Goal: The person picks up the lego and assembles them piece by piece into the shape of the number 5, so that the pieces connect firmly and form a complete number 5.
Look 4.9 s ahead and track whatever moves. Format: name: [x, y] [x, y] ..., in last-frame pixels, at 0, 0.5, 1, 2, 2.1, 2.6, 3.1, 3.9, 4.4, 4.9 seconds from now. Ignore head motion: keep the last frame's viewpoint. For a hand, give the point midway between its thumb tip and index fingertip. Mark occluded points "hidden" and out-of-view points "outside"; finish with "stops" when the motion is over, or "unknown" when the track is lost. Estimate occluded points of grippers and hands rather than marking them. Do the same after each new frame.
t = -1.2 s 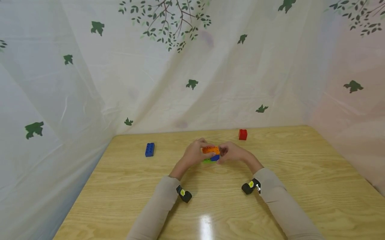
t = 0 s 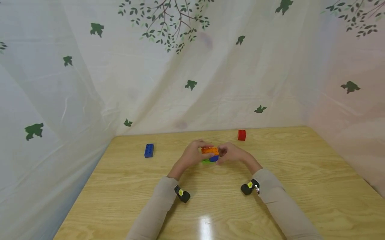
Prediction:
right hand: [218, 160] [218, 160] [218, 160] [217, 160] [217, 160] [217, 160] [217, 160] [216, 160] [216, 160] [222, 145]

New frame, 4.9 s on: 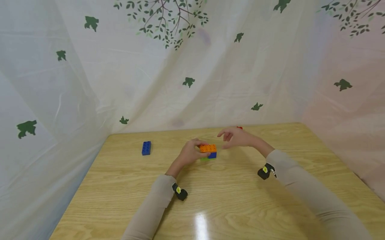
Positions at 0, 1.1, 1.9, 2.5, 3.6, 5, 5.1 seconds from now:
red lego brick: [240, 127] [240, 127] [238, 131] [238, 131] [238, 132] [217, 129] [216, 130]
right hand: [220, 142] [243, 126] [241, 131] [239, 131] [240, 135] [218, 131] [217, 132]

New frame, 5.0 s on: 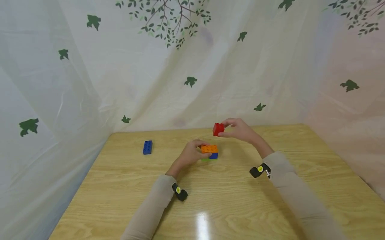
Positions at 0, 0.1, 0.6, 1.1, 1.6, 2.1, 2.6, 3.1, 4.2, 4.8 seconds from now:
red lego brick: [218, 129] [217, 131] [216, 137] [214, 142] [214, 143] [214, 144] [214, 144] hidden [209, 144] [208, 145]
right hand: [219, 131] [219, 133] [218, 139] [215, 143] stops

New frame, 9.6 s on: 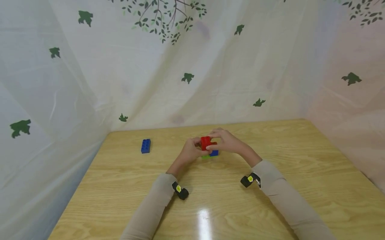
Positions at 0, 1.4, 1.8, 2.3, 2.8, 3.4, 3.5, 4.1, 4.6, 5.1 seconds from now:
left hand: [210, 149] [202, 144] [187, 133] [159, 128] [146, 141] [145, 148] [145, 148] [147, 148] [144, 147] [143, 146]

